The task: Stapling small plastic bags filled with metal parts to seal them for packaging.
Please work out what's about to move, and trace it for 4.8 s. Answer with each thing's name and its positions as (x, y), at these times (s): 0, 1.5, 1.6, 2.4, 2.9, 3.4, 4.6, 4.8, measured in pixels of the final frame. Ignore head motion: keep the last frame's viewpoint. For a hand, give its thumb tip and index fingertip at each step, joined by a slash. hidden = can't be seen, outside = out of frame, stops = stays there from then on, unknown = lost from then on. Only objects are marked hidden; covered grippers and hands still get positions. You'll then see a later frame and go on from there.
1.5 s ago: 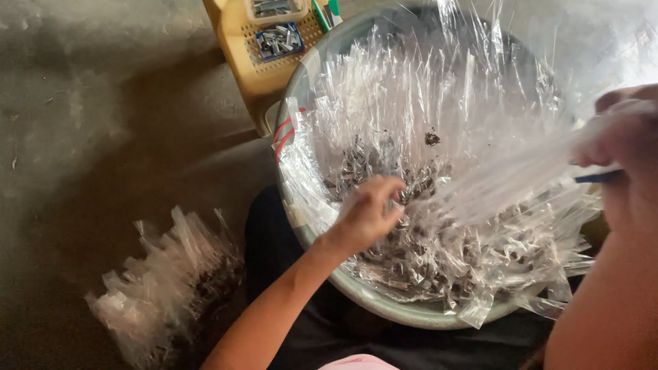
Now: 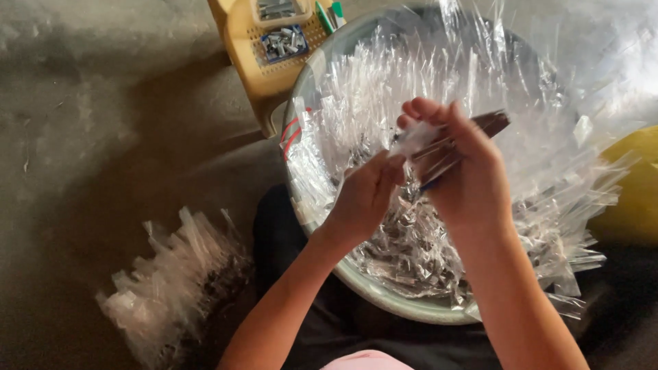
blue and silver stapler: (463, 144) (501, 195) (512, 202) (561, 141) (496, 166) (604, 166) (540, 159) (535, 173)
bunch of filled clear plastic bags: hidden hidden hidden (477, 169) (436, 188) (496, 152) (445, 173) (451, 183)
left hand: (396, 163)/(399, 184) (328, 116)/(318, 114) (345, 116)/(324, 118) (444, 177)/(455, 168) (431, 177)/(421, 203) (343, 134)/(332, 116) (422, 151)/(413, 142) (444, 180)/(432, 169)
right hand: (453, 109)/(422, 111) (467, 185)/(472, 184) (477, 193)/(478, 193) (528, 120)/(526, 122) (446, 174)/(443, 168) (535, 164)/(553, 152) (485, 159)/(484, 157) (490, 186)/(469, 144)

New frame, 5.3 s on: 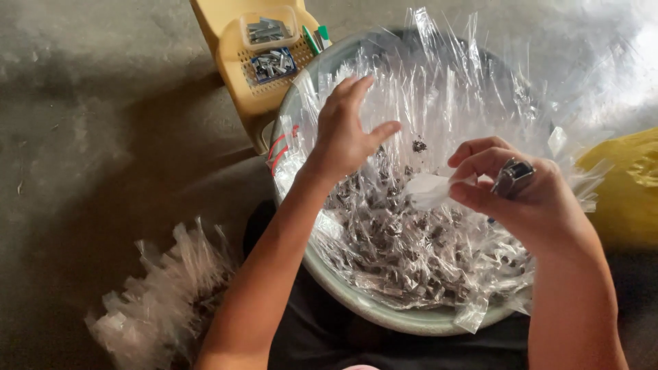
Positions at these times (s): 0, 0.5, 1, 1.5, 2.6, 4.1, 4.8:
blue and silver stapler: (510, 179) (515, 162) (435, 161) (456, 141) (426, 199) (499, 164) (442, 177)
bunch of filled clear plastic bags: (437, 189) (429, 184) (395, 202) (218, 202) hidden hidden hidden
bunch of filled clear plastic bags: hidden hidden hidden hidden hidden (412, 187) (384, 205)
left hand: (400, 125)/(371, 75) (427, 191)/(427, 218) (406, 202)/(405, 221) (229, 236)/(240, 240) (338, 197)/(346, 197) (395, 196)/(393, 203) (370, 187)/(395, 199)
right hand: (460, 197)/(454, 185) (470, 152)/(465, 130) (442, 114)/(425, 158) (449, 104)/(448, 129) (397, 202)/(396, 198) (455, 164)/(456, 156) (392, 190)/(388, 178)

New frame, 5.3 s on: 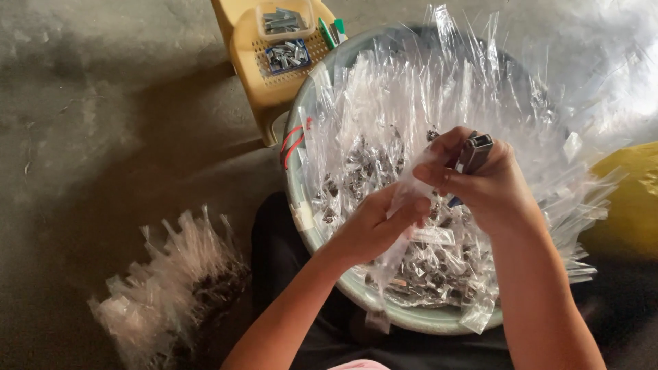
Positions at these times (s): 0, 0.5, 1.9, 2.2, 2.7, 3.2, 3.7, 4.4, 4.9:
blue and silver stapler: (471, 160) (452, 165) (483, 239) (472, 239) (477, 246) (541, 271) (548, 252) (587, 151) (575, 163)
bunch of filled clear plastic bags: (399, 226) (403, 195) (230, 250) (234, 238) (219, 250) (226, 243) stops
bunch of filled clear plastic bags: hidden hidden (416, 236) (413, 237) (417, 245) (446, 246) (456, 247) (468, 155) (460, 164)
left hand: (423, 205)/(423, 217) (408, 189)/(419, 219) (241, 248)/(228, 251) (259, 253)/(230, 251) (244, 272)/(233, 260) (331, 176)/(303, 154) (374, 146)/(376, 146) (398, 185)/(398, 178) (396, 190)/(396, 180)
right hand: (424, 175)/(437, 165) (428, 135)/(427, 123) (455, 242)/(457, 231) (444, 242)/(448, 231) (452, 249)/(457, 240) (501, 265)/(502, 256) (499, 238)/(504, 241) (538, 135)/(542, 104) (527, 158)/(524, 116)

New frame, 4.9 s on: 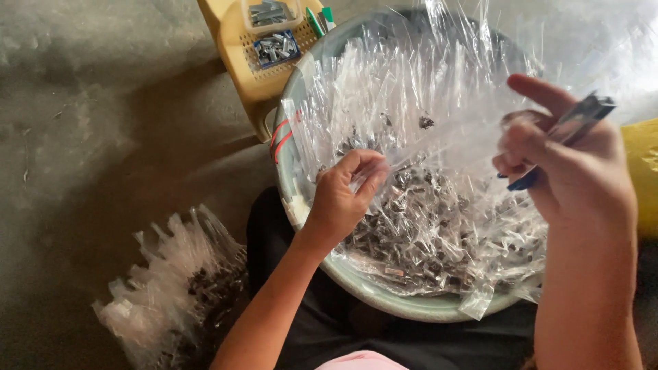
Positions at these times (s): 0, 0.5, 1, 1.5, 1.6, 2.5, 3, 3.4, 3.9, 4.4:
blue and silver stapler: (563, 136) (599, 137) (518, 161) (500, 152) (490, 149) (491, 148) (470, 166) (470, 145) (436, 157) (459, 123)
bunch of filled clear plastic bags: (447, 144) (467, 151) (447, 179) (418, 169) (416, 164) (421, 170) (407, 178) (403, 182) (379, 166) (378, 205)
left hand: (385, 175)/(385, 165) (381, 178)/(383, 171) (385, 166)/(378, 139) (384, 165)/(379, 140) (387, 164)/(386, 142) (388, 171)/(382, 149) (383, 168)/(383, 160) (411, 187)/(418, 189) (376, 169)/(378, 189) (345, 248)/(344, 259)
right hand: (514, 133)/(511, 90) (529, 122)/(546, 129) (461, 174)/(461, 133) (441, 170)/(438, 135) (433, 174)/(427, 118) (449, 165)/(432, 129) (422, 186)/(411, 149) (417, 156)/(429, 152) (425, 122)/(396, 117) (460, 74)/(451, 119)

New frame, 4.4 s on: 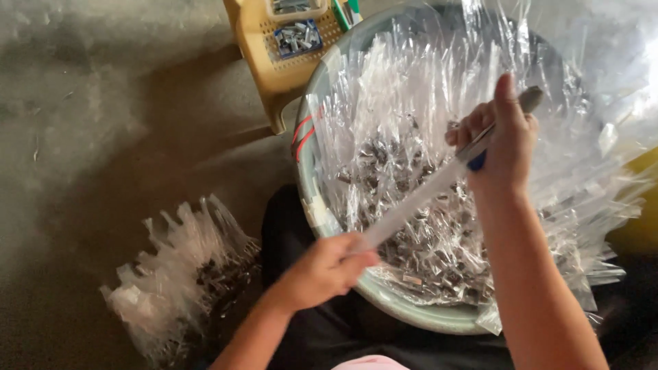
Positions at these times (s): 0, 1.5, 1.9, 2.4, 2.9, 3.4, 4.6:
blue and silver stapler: (499, 129) (549, 134) (555, 146) (541, 153) (590, 166) (565, 170) (590, 174)
bunch of filled clear plastic bags: hidden hidden (477, 147) (456, 167) (476, 160) (461, 160) (476, 162)
left hand: (364, 253)/(363, 263) (377, 72)/(378, 74) (452, 102)/(451, 99) (445, 161)/(452, 161) (351, 144)/(321, 121) (350, 123)/(352, 121) (356, 126)/(361, 130)
right hand: (507, 77)/(489, 125) (516, 120)/(522, 111) (502, 147)/(498, 111) (488, 165)/(477, 140) (531, 173)/(541, 169) (507, 170)/(511, 173) (517, 164)/(522, 160)

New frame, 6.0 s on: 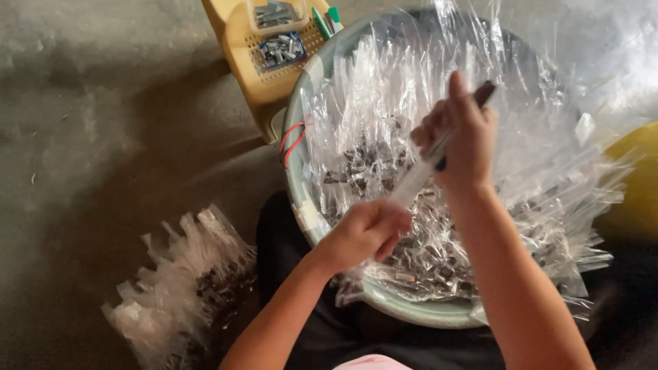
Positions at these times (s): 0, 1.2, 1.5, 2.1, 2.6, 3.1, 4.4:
blue and silver stapler: (460, 123) (439, 196) (468, 188) (485, 138) (495, 132) (504, 161) outside
bunch of filled clear plastic bags: hidden hidden hidden (430, 165) (433, 155) (437, 179) (556, 176)
left hand: (398, 217)/(408, 235) (346, 84)/(331, 88) (372, 83)/(373, 90) (417, 169)/(420, 149) (402, 175)/(414, 151) (429, 187)/(451, 177) (494, 124)/(497, 125)
right hand: (460, 78)/(450, 124) (420, 207)/(427, 207) (439, 191)/(446, 193) (445, 127)/(439, 117) (459, 124)/(448, 107) (461, 178)/(453, 162) (598, 168)/(601, 147)

